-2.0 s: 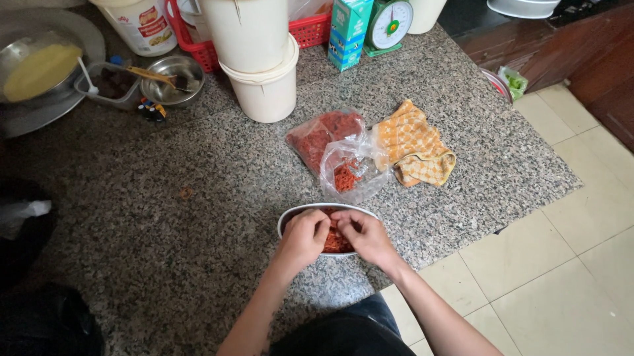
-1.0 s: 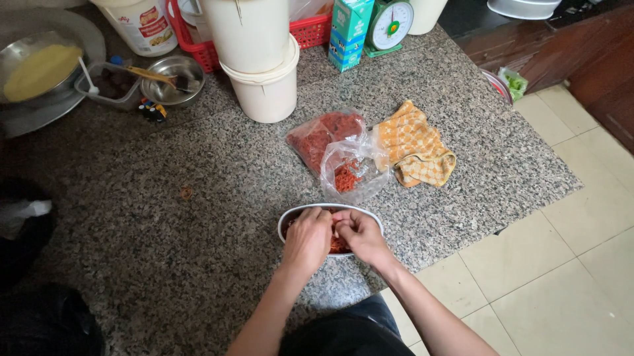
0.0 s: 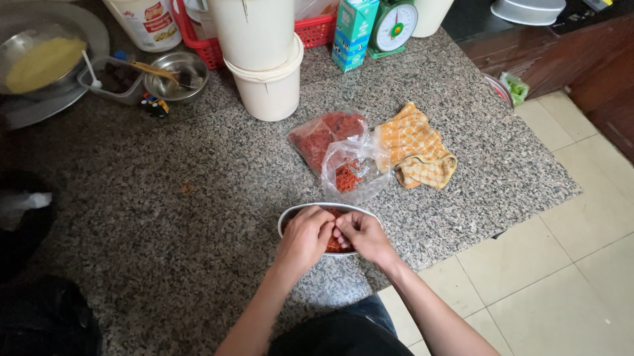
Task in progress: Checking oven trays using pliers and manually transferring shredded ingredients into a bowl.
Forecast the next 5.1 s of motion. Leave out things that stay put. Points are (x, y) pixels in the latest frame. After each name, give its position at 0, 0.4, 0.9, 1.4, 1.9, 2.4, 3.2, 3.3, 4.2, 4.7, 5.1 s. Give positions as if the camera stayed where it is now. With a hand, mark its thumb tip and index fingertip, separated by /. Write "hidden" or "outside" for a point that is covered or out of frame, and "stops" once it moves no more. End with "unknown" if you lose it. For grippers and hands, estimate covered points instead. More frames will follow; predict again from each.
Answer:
open clear plastic bag of red shreds: (355, 170) (355, 170) (355, 170) (355, 170) (355, 170) (355, 170) (354, 162) (353, 155) (345, 159) stops
handful of red shredded dried meat: (336, 224) (336, 225) (351, 222) (358, 228) (338, 223) (334, 225) hidden hidden (352, 168) stops
left hand: (330, 226)/(332, 223) (330, 227)/(326, 230) (309, 232)/(308, 226) (303, 228)/(304, 227) (333, 231)/(338, 224) (327, 233)/(325, 231) (342, 194)/(347, 183) (352, 187)/(360, 169) (345, 172)/(337, 167) (345, 176)/(350, 158) (349, 178)/(350, 176)
right hand: (338, 221)/(334, 225) (331, 230)/(329, 230) (354, 227)/(341, 217) (356, 233)/(348, 225) (340, 230)/(337, 213) (341, 231)/(336, 224) (347, 193)/(344, 171) (350, 188)/(350, 169) (347, 181)/(353, 181) (349, 179)/(348, 169) (354, 169)/(350, 169)

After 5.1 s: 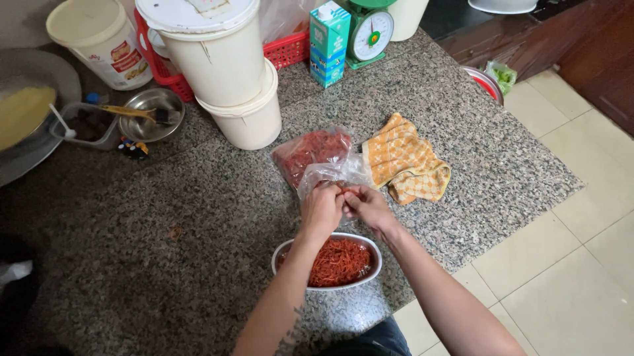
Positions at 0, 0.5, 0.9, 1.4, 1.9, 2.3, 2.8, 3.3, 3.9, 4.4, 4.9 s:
handful of red shredded dried meat: (345, 195) (342, 197) (343, 212) (335, 252) (339, 253) (339, 254) stops
left hand: (342, 201)/(343, 199) (328, 196)/(337, 193) (342, 218)/(344, 203) (316, 249)/(322, 245) (326, 252)/(328, 247) (325, 262)/(330, 251) (321, 259)/(324, 256) (321, 256)/(323, 256) (331, 261)/(334, 252) (328, 258)/(331, 255) (311, 251)/(316, 251)
right hand: (345, 194)/(342, 192) (351, 198)/(346, 195) (345, 215)/(339, 210) (337, 249)/(332, 246) (333, 258)/(330, 249) (335, 255)/(334, 249) (338, 259)/(335, 254) (337, 257)/(335, 253) (334, 260)/(326, 247) (332, 261)/(330, 255) (339, 259)/(333, 259)

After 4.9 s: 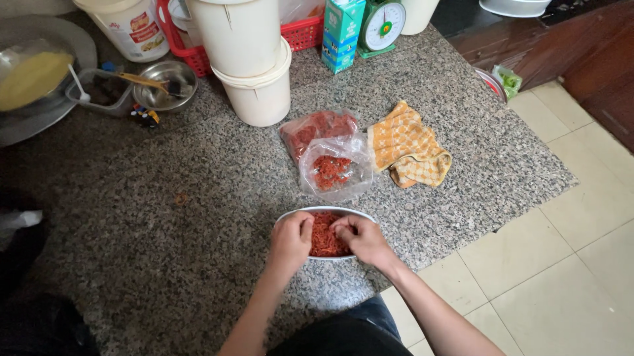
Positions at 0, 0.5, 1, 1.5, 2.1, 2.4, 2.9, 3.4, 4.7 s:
left hand: (312, 220)/(316, 221) (324, 226)/(327, 224) (316, 225)/(318, 226) (329, 230)/(329, 229) (329, 234)/(334, 223) (330, 233)/(327, 234) (328, 240)/(327, 232) (335, 240)/(335, 231) (328, 229)/(326, 234)

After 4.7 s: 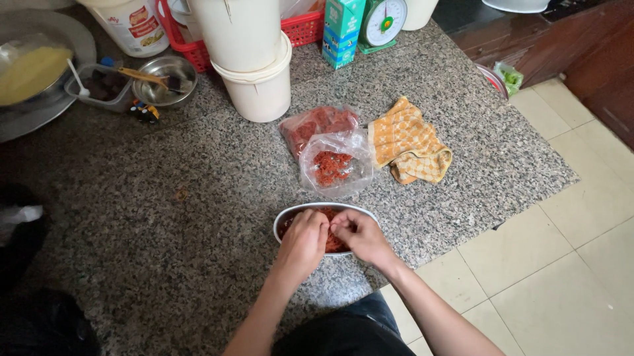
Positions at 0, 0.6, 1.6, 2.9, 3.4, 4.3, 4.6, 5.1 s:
left hand: (326, 225)/(325, 230) (327, 235)/(323, 227) (334, 232)/(337, 221) (327, 225)/(328, 219) (325, 224)/(325, 223) (329, 227)/(327, 227) (323, 225)/(324, 223) (325, 232)/(324, 234)
right hand: (331, 231)/(329, 225) (338, 223)/(334, 222) (336, 228)/(330, 212) (330, 226)/(330, 225) (325, 228)/(325, 225) (344, 221)/(340, 222) (345, 227)/(342, 213) (338, 220)/(335, 222)

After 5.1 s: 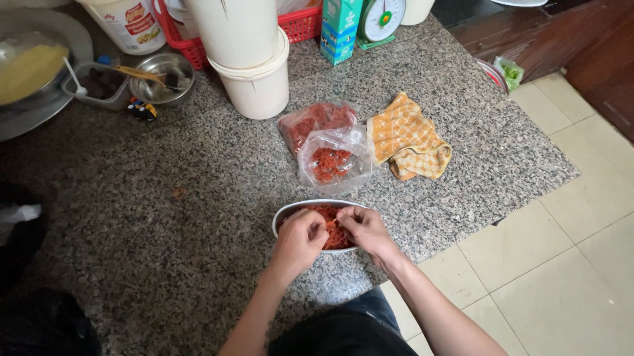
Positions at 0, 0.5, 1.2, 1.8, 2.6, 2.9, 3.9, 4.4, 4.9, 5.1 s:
left hand: (324, 229)/(323, 231) (318, 230)/(316, 231) (326, 225)/(328, 223) (327, 226)/(324, 227) (314, 231)/(310, 230) (333, 231)/(333, 221) (328, 218)/(327, 216) (323, 226)/(322, 225) stops
right hand: (337, 217)/(334, 219) (341, 214)/(339, 218) (327, 219)/(324, 226) (326, 225)/(324, 225) (341, 229)/(339, 223) (340, 221)/(331, 212) (326, 220)/(325, 218) (329, 226)/(326, 224) (338, 223)/(340, 225) (343, 226)/(341, 217)

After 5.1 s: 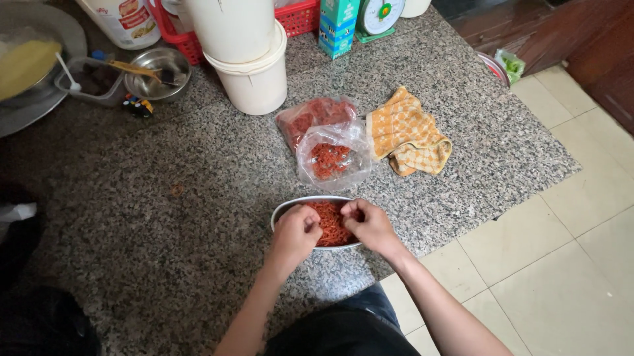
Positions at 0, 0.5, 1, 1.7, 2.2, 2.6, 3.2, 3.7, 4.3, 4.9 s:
handful of red shredded dried meat: (342, 215) (336, 213) (331, 218) (330, 218) (332, 216) (330, 217) (331, 220) (329, 219) (328, 217) (332, 213)
left hand: (320, 227)/(317, 222) (336, 223)/(336, 216) (323, 215)/(320, 218) (322, 216)/(320, 221) (328, 227)/(328, 214) (324, 214)/(324, 215) (325, 218)/(327, 219) (326, 217)/(326, 216) (321, 213)/(324, 211) (331, 216)/(333, 211)
right hand: (343, 222)/(341, 213) (338, 218)/(334, 198) (335, 221)/(332, 217) (328, 222)/(328, 210) (333, 217)/(333, 210) (330, 221)/(329, 224) (335, 220)/(333, 219) (327, 219)/(325, 222) (330, 217)/(329, 223) (331, 217)/(329, 214)

